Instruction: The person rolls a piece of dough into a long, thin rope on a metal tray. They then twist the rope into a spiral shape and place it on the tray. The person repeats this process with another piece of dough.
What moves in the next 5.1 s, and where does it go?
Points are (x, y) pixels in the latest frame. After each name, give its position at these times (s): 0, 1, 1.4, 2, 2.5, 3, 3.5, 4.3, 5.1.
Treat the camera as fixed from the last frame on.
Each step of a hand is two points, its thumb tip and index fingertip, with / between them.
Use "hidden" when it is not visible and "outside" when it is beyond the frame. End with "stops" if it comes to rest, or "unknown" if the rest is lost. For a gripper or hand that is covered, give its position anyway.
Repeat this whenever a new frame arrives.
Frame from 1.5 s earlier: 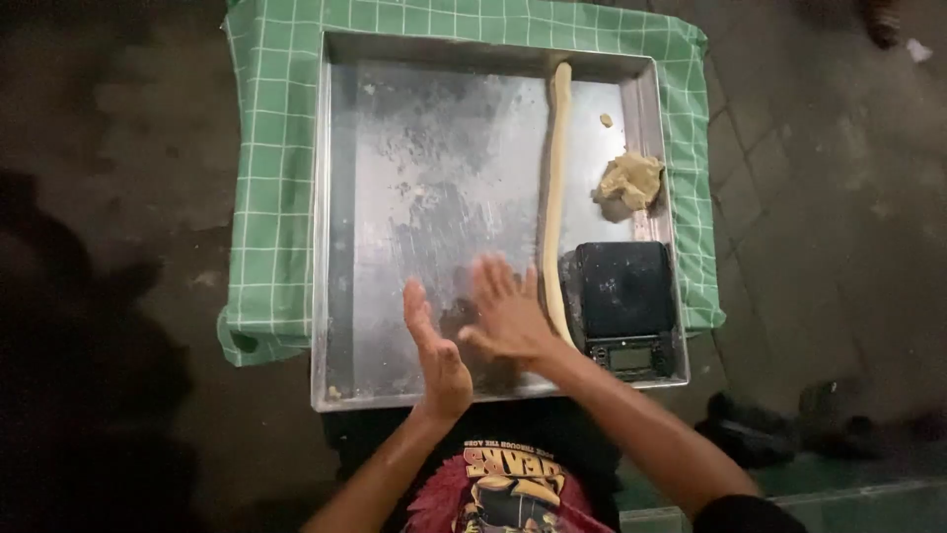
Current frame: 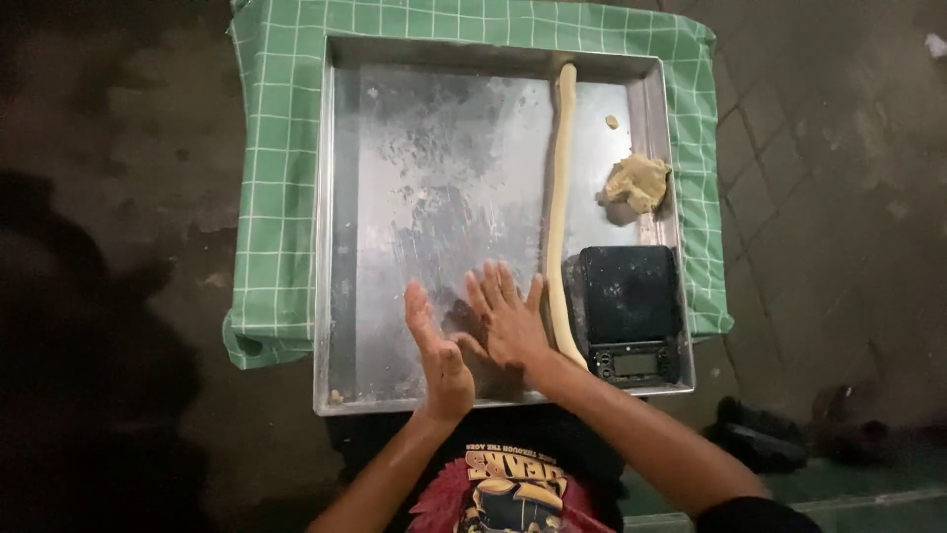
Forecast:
thin dough rope: hidden hidden (491, 284) (491, 290) (491, 271) (490, 268) (486, 265) (497, 275) (488, 271)
left hand: (442, 346)/(414, 292) (447, 354)/(416, 292) (443, 355)/(413, 293) (446, 349)/(421, 292) (450, 350)/(424, 292) (450, 346)/(427, 289) (454, 343)/(433, 288) (497, 349)/(503, 291) (485, 325)/(484, 272)
right hand: (458, 338)/(469, 278) (433, 291)/(454, 226) (454, 331)/(478, 268) (456, 341)/(475, 277) (457, 322)/(473, 260) (475, 290)/(501, 239) (460, 318)/(479, 257) (472, 350)/(488, 279) (469, 336)/(494, 272)

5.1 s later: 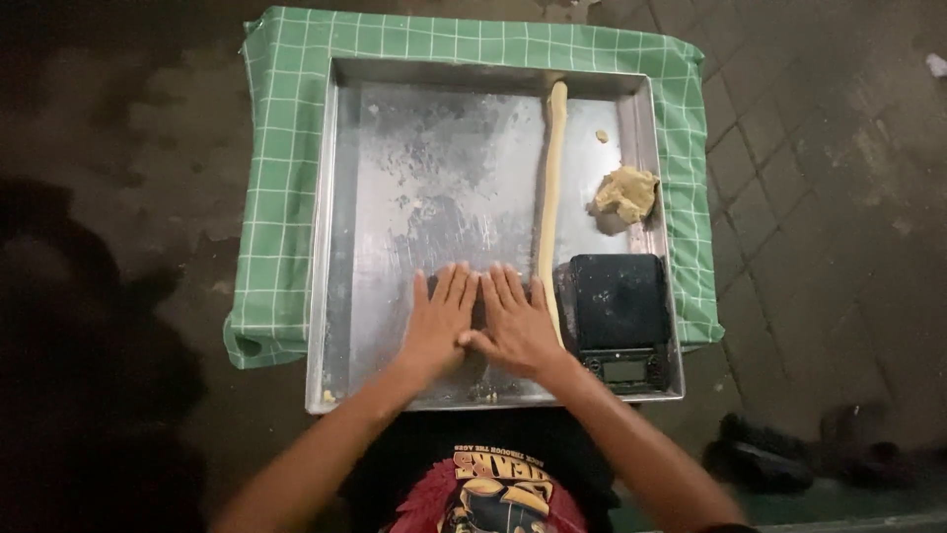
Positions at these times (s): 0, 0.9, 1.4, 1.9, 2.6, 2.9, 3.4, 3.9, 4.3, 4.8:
thin dough rope: (478, 275) (482, 262) (479, 247) (480, 262) (473, 267) (469, 264) (472, 257) (475, 253) (473, 237) (469, 239)
left hand: (475, 329)/(474, 277) (485, 307)/(489, 267) (477, 294)/(476, 249) (482, 308)/(470, 262) (459, 330)/(469, 272) (459, 323)/(467, 264) (472, 321)/(441, 261) (469, 308)/(470, 253) (458, 283)/(465, 237) (458, 279)/(458, 229)
right hand: (458, 339)/(484, 277) (461, 319)/(484, 263) (456, 304)/(482, 248) (475, 313)/(498, 254) (455, 327)/(479, 269) (453, 321)/(476, 263) (512, 283)/(530, 234) (455, 308)/(478, 254) (456, 284)/(479, 236) (455, 275)/(480, 227)

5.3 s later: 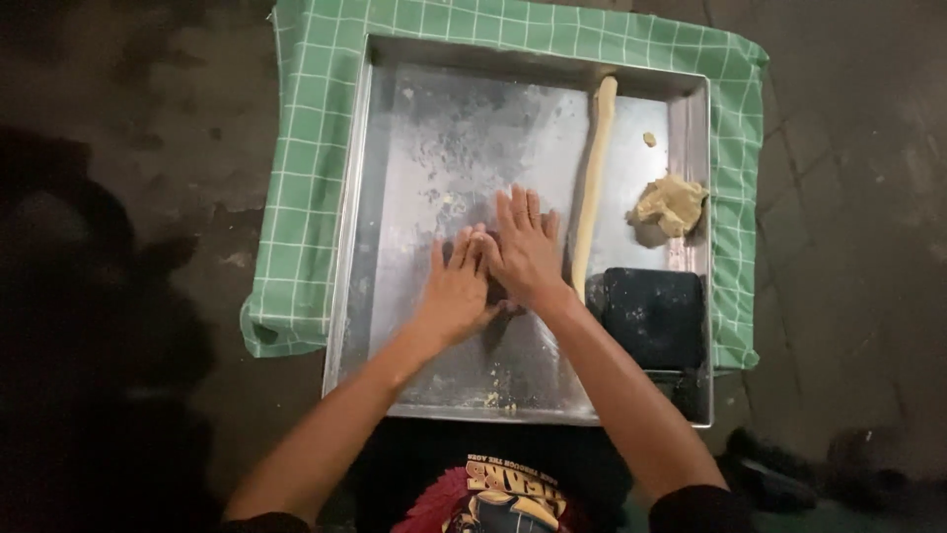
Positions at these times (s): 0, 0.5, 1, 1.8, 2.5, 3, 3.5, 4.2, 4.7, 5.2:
thin dough rope: (490, 241) (482, 240) (496, 289) (492, 277) (490, 268) (492, 277) (492, 274) (490, 266) stops
left hand: (505, 310)/(491, 246) (504, 303)/(486, 244) (498, 356)/(474, 291) (474, 336)/(483, 281) (473, 327)/(480, 260) (481, 326)/(490, 267) (498, 334)/(480, 270) (489, 312)/(456, 255) (495, 322)/(459, 261) (481, 312)/(489, 261)
right hand: (478, 237)/(500, 194) (474, 241)/(500, 197) (498, 355)/(518, 289) (466, 342)/(489, 283) (473, 319)/(490, 263) (470, 333)/(496, 270) (485, 329)/(508, 271) (498, 319)/(521, 263) (501, 327)/(526, 272) (473, 315)/(499, 261)

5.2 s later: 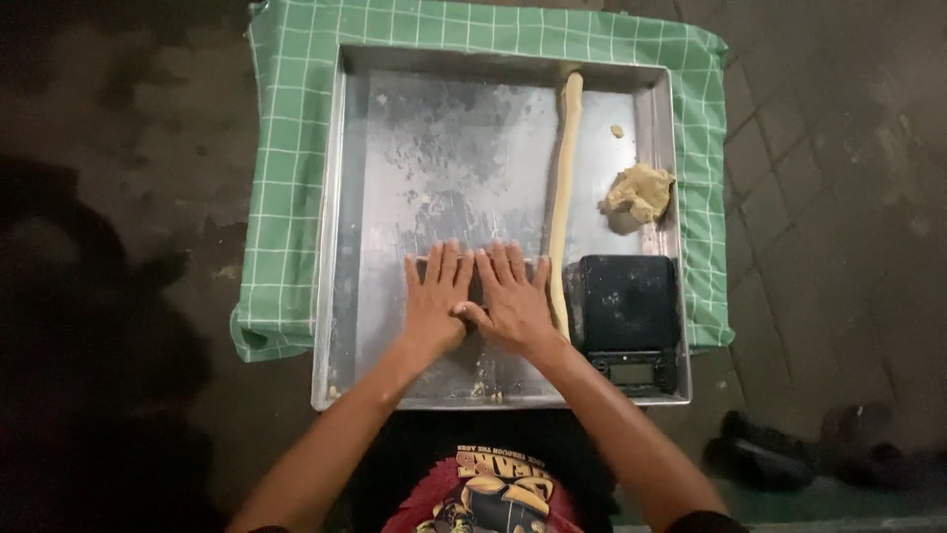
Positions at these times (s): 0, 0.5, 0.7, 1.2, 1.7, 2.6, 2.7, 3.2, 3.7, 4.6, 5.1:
thin dough rope: (475, 259) (474, 260) (473, 253) (470, 261) (467, 255) (467, 254) (467, 253) (469, 257) (475, 259) (479, 284) (477, 285)
left hand: (465, 305)/(470, 255) (464, 312)/(464, 259) (466, 304)/(461, 248) (461, 325)/(465, 265) (460, 307)/(457, 251) (475, 304)/(446, 250) (473, 304)/(449, 252) (415, 269)/(409, 250) (437, 288)/(434, 288) (473, 315)/(476, 308) (477, 318)/(475, 310)
right hand: (456, 307)/(480, 255) (461, 316)/(484, 262) (465, 300)/(489, 250) (459, 321)/(477, 266) (458, 308)/(472, 255) (461, 307)/(482, 256) (463, 304)/(484, 253) (527, 261)/(528, 235) (516, 286)/(520, 281) (490, 314)/(494, 311) (491, 315)/(493, 313)

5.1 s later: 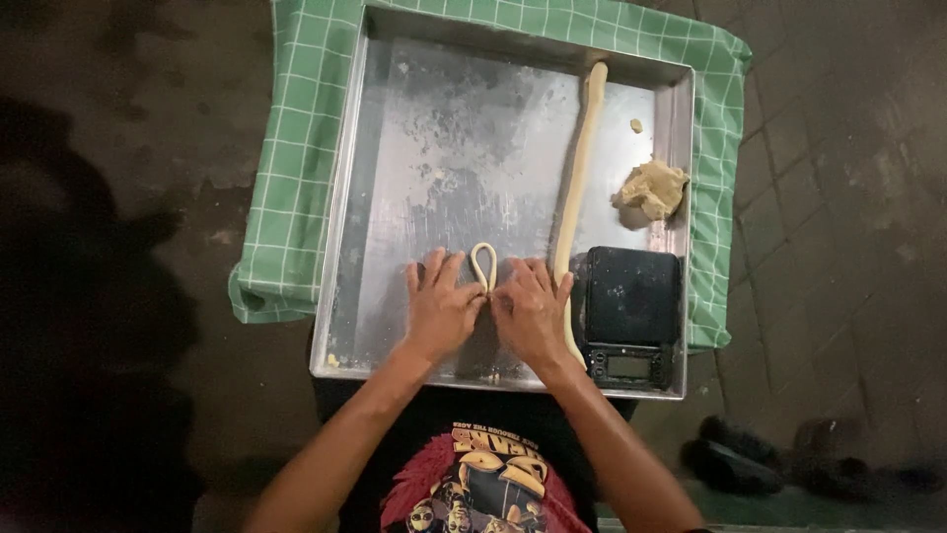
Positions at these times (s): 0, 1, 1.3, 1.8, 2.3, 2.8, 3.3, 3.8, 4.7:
left hand: (481, 299)/(480, 292) (470, 283)/(478, 268) (472, 280)/(473, 270) (490, 274)/(486, 295) (476, 270)/(479, 277) (463, 271)/(467, 279) (466, 277)/(467, 283) (479, 275)/(480, 283) (474, 277)/(470, 288)
right hand: (494, 298)/(497, 296) (501, 299)/(506, 288) (498, 296)/(503, 291) (497, 286)/(493, 284) (498, 250)/(499, 249) (491, 253)/(500, 252) (502, 276)/(506, 278) (502, 270)/(504, 271) (490, 286)/(486, 275)

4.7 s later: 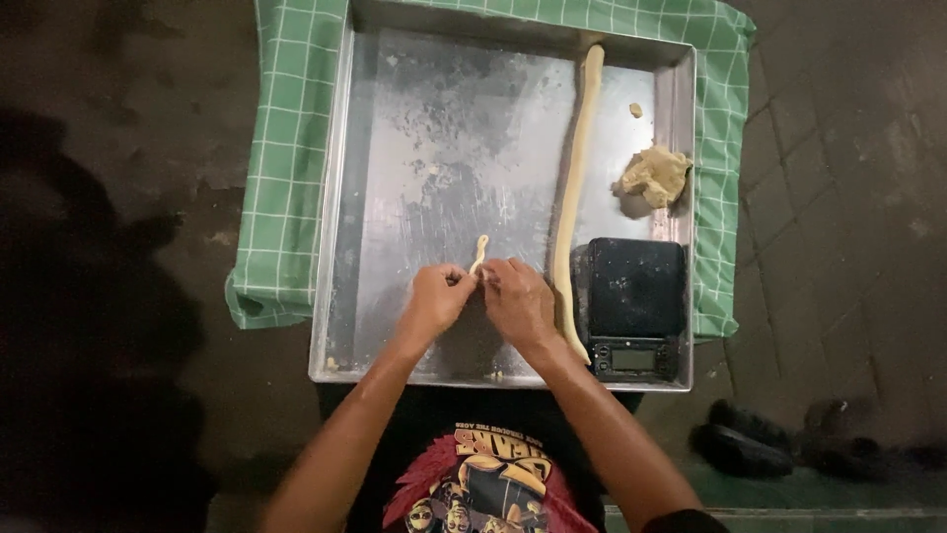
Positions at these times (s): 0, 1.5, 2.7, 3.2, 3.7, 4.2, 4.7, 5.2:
left hand: (473, 273)/(470, 283) (480, 280)/(478, 289) (477, 286)/(479, 285) (473, 284)/(474, 285) (483, 284)/(476, 288) (481, 287)/(480, 288) (470, 298)/(469, 300) (476, 294)/(473, 292)
right hand: (489, 281)/(485, 271) (501, 283)/(499, 266) (495, 290)/(490, 270) (496, 290)/(487, 264) (496, 291)/(492, 268) (498, 294)/(488, 275) (463, 237)/(473, 234) (474, 241)/(468, 232)

